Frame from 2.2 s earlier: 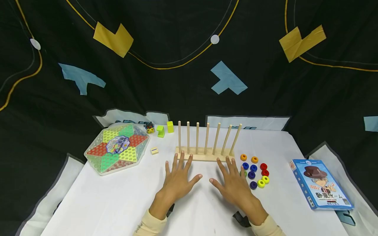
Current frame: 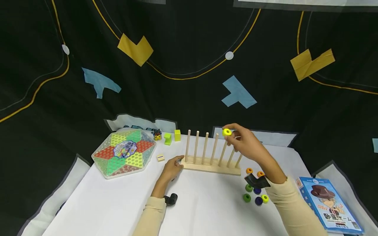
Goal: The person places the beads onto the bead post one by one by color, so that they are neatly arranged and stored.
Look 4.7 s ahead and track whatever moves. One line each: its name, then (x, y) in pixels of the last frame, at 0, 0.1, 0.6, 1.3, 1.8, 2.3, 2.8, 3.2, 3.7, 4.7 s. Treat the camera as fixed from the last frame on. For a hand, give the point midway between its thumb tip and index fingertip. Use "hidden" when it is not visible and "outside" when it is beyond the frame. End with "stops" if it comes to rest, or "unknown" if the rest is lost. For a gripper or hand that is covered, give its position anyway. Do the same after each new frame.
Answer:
yellow bead: (227, 132) (213, 130) (191, 128) (186, 160) stops
yellow bead: (265, 199) (265, 199) (265, 199) (265, 199) (265, 199) (265, 199) (265, 197) (268, 162) (209, 125) (186, 157)
right hand: (219, 134) (206, 131) (184, 129) (186, 127) (247, 138) (261, 189) (257, 196) (257, 160) (203, 126) (184, 126)

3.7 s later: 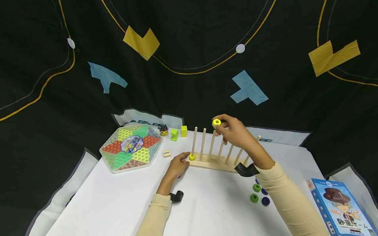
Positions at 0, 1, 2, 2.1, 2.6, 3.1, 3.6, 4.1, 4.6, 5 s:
yellow bead: (217, 123) (192, 154) stops
purple bead: (265, 191) (265, 191) (265, 191) (265, 191) (265, 191) (264, 191) (266, 168) (225, 131) (207, 125) (207, 127)
right hand: (210, 124) (191, 124) (261, 172) (261, 179) (259, 187) (256, 189) (256, 166) (218, 132) (198, 127) (199, 128)

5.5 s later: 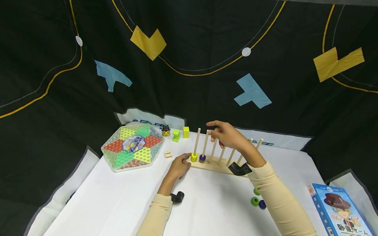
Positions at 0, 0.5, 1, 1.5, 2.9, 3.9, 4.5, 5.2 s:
purple bead: (262, 205) (262, 205) (262, 202) (264, 201) (211, 128) (202, 157) stops
right hand: (203, 129) (243, 144) (255, 195) (256, 197) (203, 129) (239, 132) (266, 179) (261, 182)

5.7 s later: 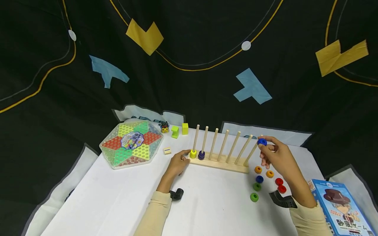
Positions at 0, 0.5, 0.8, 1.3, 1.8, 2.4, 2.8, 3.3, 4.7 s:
blue bead: (262, 142) (221, 127) (218, 128) (210, 159) stops
blue bead: (259, 179) (259, 179) (259, 179) (259, 179) (259, 179) (261, 179) (268, 156) (229, 128) (211, 155)
right hand: (252, 141) (212, 128) (209, 128) (222, 127) (260, 156) (252, 178) (259, 154) (222, 128) (274, 159)

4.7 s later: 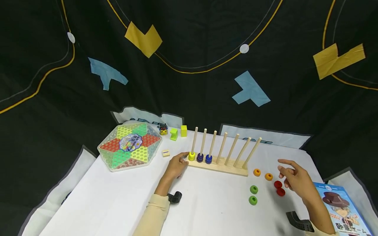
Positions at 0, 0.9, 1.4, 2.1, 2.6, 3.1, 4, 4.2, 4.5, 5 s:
red bead: (281, 192) (281, 184) (260, 136) (229, 130) (227, 131) (217, 162) stops
red bead: (278, 185) (278, 185) (278, 185) hidden hidden hidden (276, 183) (275, 183) (275, 185) (273, 152)
right hand: (273, 162) (273, 181) (252, 135) (221, 131) (220, 131) (228, 131) (269, 182) (270, 181) (267, 183) (263, 151)

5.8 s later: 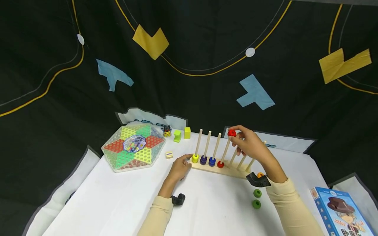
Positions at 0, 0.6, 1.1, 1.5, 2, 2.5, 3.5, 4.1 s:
red bead: (232, 133) (221, 161) stops
orange bead: (272, 180) (272, 180) (272, 180) (272, 179) (280, 163) (256, 135) (229, 165) (229, 165)
right hand: (224, 134) (250, 141) (268, 162) (264, 177) (271, 161) (247, 135) (252, 135) (259, 171)

